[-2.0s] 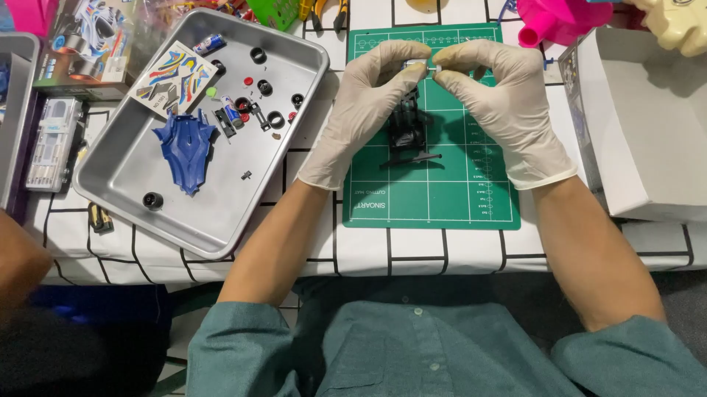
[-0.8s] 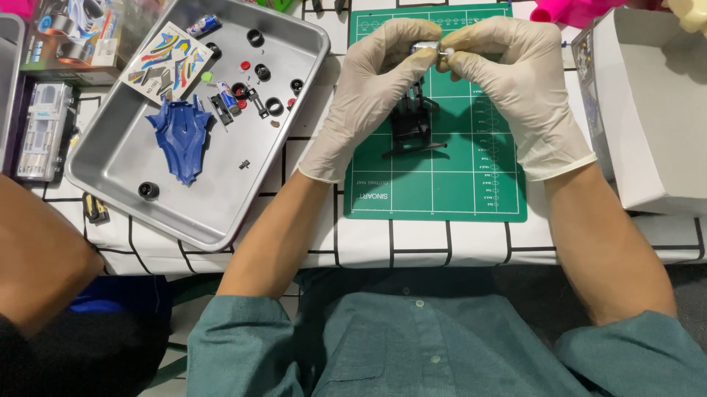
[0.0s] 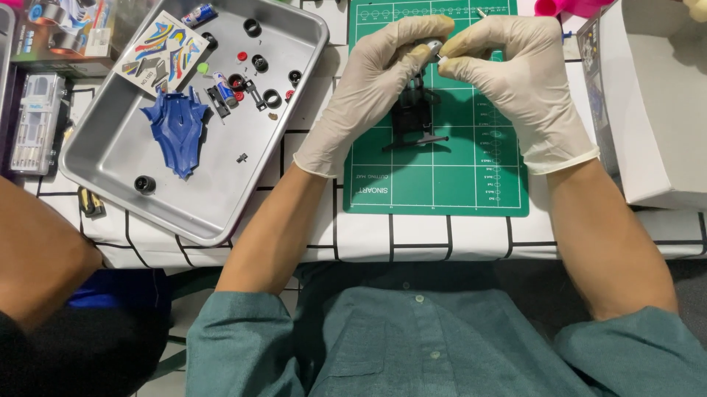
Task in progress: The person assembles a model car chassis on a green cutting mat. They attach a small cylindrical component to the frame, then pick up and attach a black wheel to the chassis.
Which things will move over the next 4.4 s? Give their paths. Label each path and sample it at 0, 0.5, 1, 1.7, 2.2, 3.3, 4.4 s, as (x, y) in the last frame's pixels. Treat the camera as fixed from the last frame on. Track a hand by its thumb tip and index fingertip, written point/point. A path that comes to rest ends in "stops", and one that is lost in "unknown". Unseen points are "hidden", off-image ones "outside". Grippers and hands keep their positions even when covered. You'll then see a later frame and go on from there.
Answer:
small silver motor with blue end cap: (429, 50) (435, 33) (431, 35) (425, 46) hidden hidden (434, 55)
tiny white pinion gear: (443, 61) (445, 58) (441, 57) (431, 64) (432, 65) hidden (431, 72)
left hand: (432, 46)/(449, 24) (437, 40)/(437, 11) (429, 36)/(433, 11) (421, 36)/(428, 26) (423, 35)/(422, 36) (423, 33)/(421, 30) (431, 38)/outside
right hand: (436, 60)/(446, 52) (436, 61)/(446, 50) (436, 58)/(443, 47) (426, 67)/(433, 54) (423, 66)/(435, 53) (416, 58)/(433, 62) (419, 71)/(432, 18)

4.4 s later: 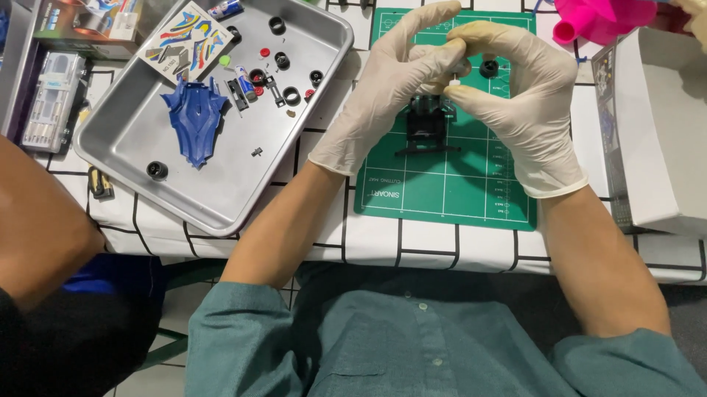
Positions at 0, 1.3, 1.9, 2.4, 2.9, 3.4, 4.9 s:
tiny white pinion gear: (454, 83) (449, 83) (450, 80) (450, 81) (453, 75) (453, 75) (454, 97)
left hand: (459, 49)/(459, 9) (455, 49)/(462, 44) (454, 49)/(462, 47) (452, 47)/(461, 47) (453, 41)/(461, 42) (455, 41)/(460, 21) (465, 51)/(495, 24)
right hand: (443, 81)/(461, 31) (435, 83)/(470, 71) (436, 83)/(465, 65) (437, 82)/(465, 66) (443, 75)/(460, 51) (447, 75)/(455, 26) (456, 93)/(464, 62)

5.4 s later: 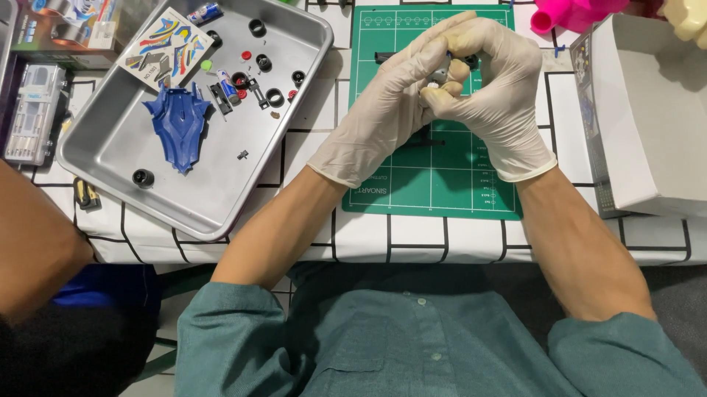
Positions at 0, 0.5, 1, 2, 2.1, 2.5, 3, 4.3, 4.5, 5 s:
small silver motor with blue end cap: (440, 73) (438, 63) (440, 75) (445, 81) (444, 81) (434, 74) (434, 70) (443, 46) stops
tiny white pinion gear: (433, 86) (429, 84) hidden hidden hidden hidden hidden (439, 71) stops
left hand: (441, 43)/(469, 14) (435, 39)/(467, 9) (442, 48)/(469, 16) (453, 57)/(475, 25) (450, 58)/(475, 27) (439, 44)/(457, 15) (441, 44)/(462, 16) (428, 33)/(444, 5) stops
right hand: (439, 84)/(445, 57) (423, 79)/(439, 37) (405, 102)/(433, 50) (405, 92)/(438, 71) (403, 94)/(439, 77) (404, 102)/(431, 38) (410, 78)/(440, 39) (419, 78)/(445, 22) stops

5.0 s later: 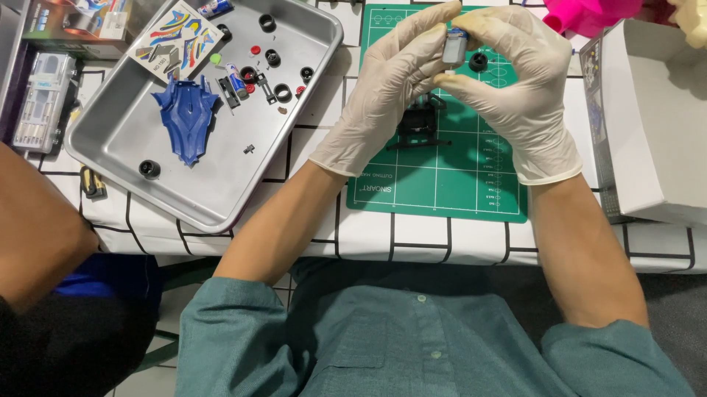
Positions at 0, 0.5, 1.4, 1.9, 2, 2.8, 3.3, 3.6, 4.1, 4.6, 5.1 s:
small silver motor with blue end cap: (454, 47) (453, 46) (447, 61) (445, 61) (445, 60) (446, 54) (448, 54) (449, 52) (448, 51) (446, 63) (445, 62)
left hand: (441, 33)/(455, 6) (437, 32)/(455, 8) (446, 48)/(450, 15) (444, 45)/(451, 20) (444, 45)/(451, 19) (438, 51)/(450, 16) (441, 38)/(449, 16) (442, 38)/(449, 16) (436, 41)/(450, 17) (450, 49)/(448, 18) (444, 44)/(447, 22)
right hand: (430, 79)/(456, 22) (428, 79)/(456, 23) (414, 76)/(443, 34) (415, 80)/(444, 33) (414, 80)/(445, 33) (424, 86)/(451, 26) (426, 87)/(453, 27) (426, 82)/(455, 25) (425, 81)/(454, 27) (416, 77)/(445, 39) (416, 74)/(444, 35)

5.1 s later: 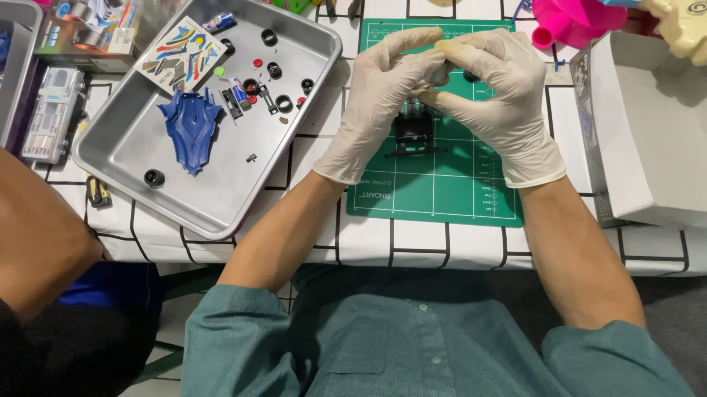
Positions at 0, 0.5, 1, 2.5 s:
small silver motor with blue end cap: (440, 73) (448, 54) stops
left hand: (439, 56)/(441, 35) (450, 68)/(442, 28) (445, 68)/(437, 28) (431, 46)/(436, 44)
right hand: (413, 84)/(438, 47) (428, 64)/(455, 35) stops

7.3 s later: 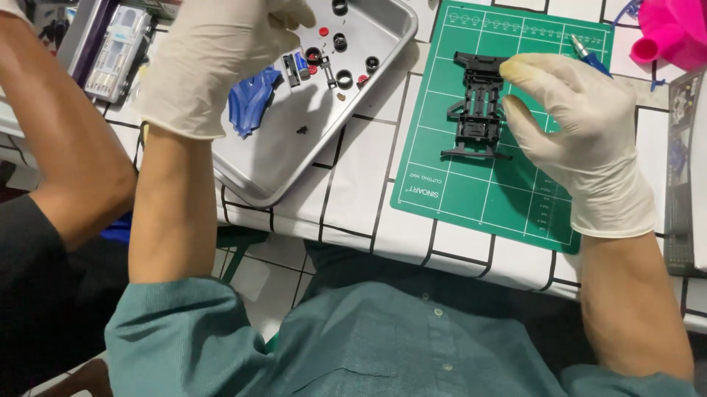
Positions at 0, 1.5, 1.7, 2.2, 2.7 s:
slim black plastic clip bar: (328, 72) (303, 107) (296, 116) (294, 106) (294, 106)
left hand: (291, 39)/(315, 27) (288, 101)/(298, 90) (284, 101)/(295, 93) (289, 96)/(288, 42) (282, 89)/(292, 47)

